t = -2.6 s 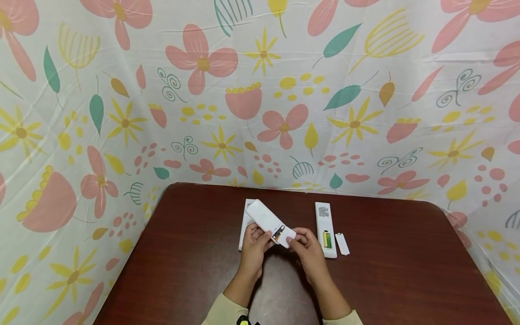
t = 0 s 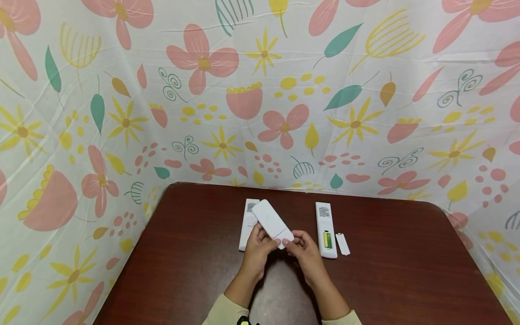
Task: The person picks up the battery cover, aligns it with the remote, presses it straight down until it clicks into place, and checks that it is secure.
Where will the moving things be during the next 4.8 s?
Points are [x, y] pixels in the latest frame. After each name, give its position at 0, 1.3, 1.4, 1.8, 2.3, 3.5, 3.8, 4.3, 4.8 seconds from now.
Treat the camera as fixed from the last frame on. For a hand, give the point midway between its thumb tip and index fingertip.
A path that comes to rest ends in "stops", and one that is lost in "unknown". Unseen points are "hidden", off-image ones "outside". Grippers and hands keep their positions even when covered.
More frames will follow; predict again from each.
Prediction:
short white remote: [272, 223] [280, 223] [280, 223] [281, 223] [281, 224] [282, 221] [285, 221] [285, 225] [285, 227]
right hand: [295, 238] [290, 238] [291, 237] [291, 238] [290, 238] [299, 229] [301, 229] [301, 231] [299, 233]

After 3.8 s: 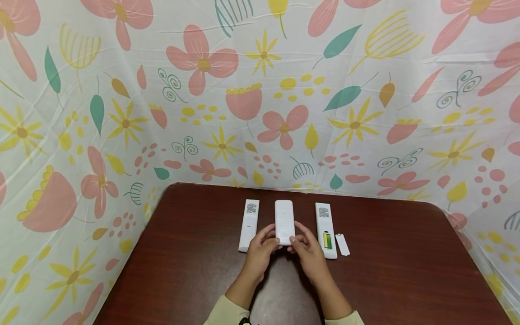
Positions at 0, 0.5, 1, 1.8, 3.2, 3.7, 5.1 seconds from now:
left hand: [285, 232] [286, 234] [285, 236] [285, 238] [286, 241] [286, 240] [294, 239]
right hand: [301, 230] [300, 232] [299, 234] [299, 235] [299, 241] [299, 241] [307, 241]

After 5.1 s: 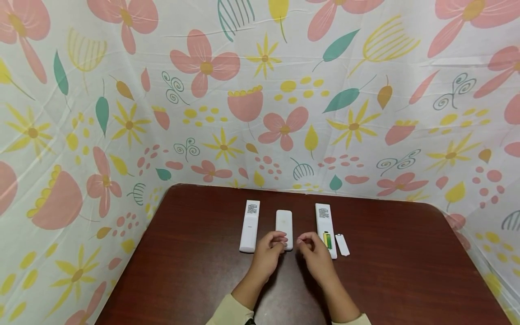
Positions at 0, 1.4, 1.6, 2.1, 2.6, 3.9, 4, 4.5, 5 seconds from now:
left hand: [294, 239] [320, 247] [323, 250] [326, 252] stops
right hand: [307, 240] [332, 233] [335, 233] [345, 237] [352, 240] [350, 248] stops

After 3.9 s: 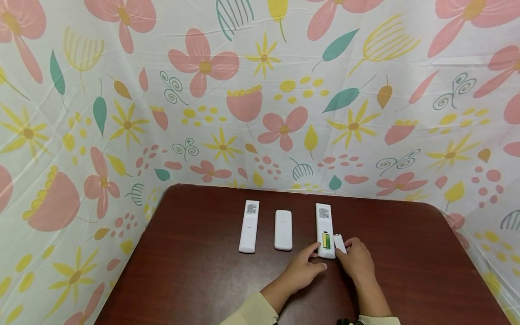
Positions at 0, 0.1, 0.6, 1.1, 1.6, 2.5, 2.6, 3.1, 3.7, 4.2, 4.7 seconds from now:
long white remote with label: [325, 230] [325, 230] [326, 230] [325, 231] [325, 232] [325, 233] [324, 232] [323, 230] [318, 226] [311, 221] [304, 219]
narrow white battery cover: [340, 243] [339, 243] [339, 243] [339, 244] [338, 245] [337, 246] [337, 245] [336, 243] [331, 239] [325, 234] [319, 232]
left hand: [332, 254] [332, 254] [332, 255] [330, 253] [329, 247] [329, 246] [329, 247] [327, 246] [321, 243] [316, 238] [309, 236]
right hand: [350, 248] [350, 248] [347, 248] [347, 248] [347, 250] [345, 251] [345, 251] [344, 249] [338, 245] [333, 239] [326, 237]

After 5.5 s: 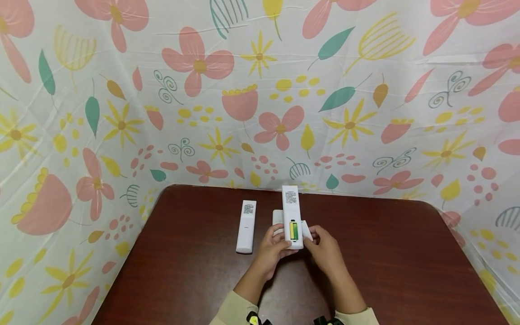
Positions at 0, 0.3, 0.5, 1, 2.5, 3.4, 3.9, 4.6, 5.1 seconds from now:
narrow white battery cover: [306, 230] [305, 230] [305, 225] [301, 222] [295, 229] [295, 232] [297, 236] stops
right hand: [313, 236] [312, 234] [313, 229] [310, 222] [304, 225] [310, 219] stops

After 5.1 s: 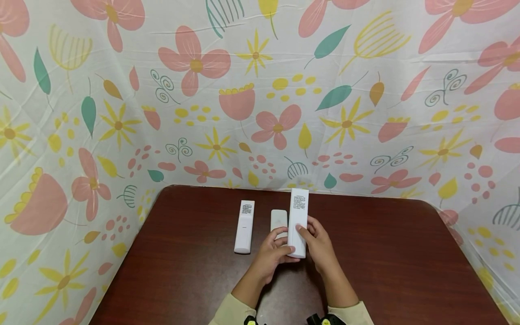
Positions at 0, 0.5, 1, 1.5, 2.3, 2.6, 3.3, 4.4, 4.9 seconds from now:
long white remote with label: [298, 223] [298, 224] [299, 224] [299, 222] [304, 220] [306, 222] [310, 226] stops
narrow white battery cover: [297, 237] [297, 237] [298, 237] [299, 237] [304, 235] [306, 236] [310, 240] stops
left hand: [301, 239] [301, 239] [302, 238] [302, 237] [306, 238] [306, 240] [312, 246] [316, 254] [317, 254]
right hand: [307, 221] [307, 221] [307, 220] [310, 219] [316, 218] [317, 219] [323, 224] [323, 227] [322, 228]

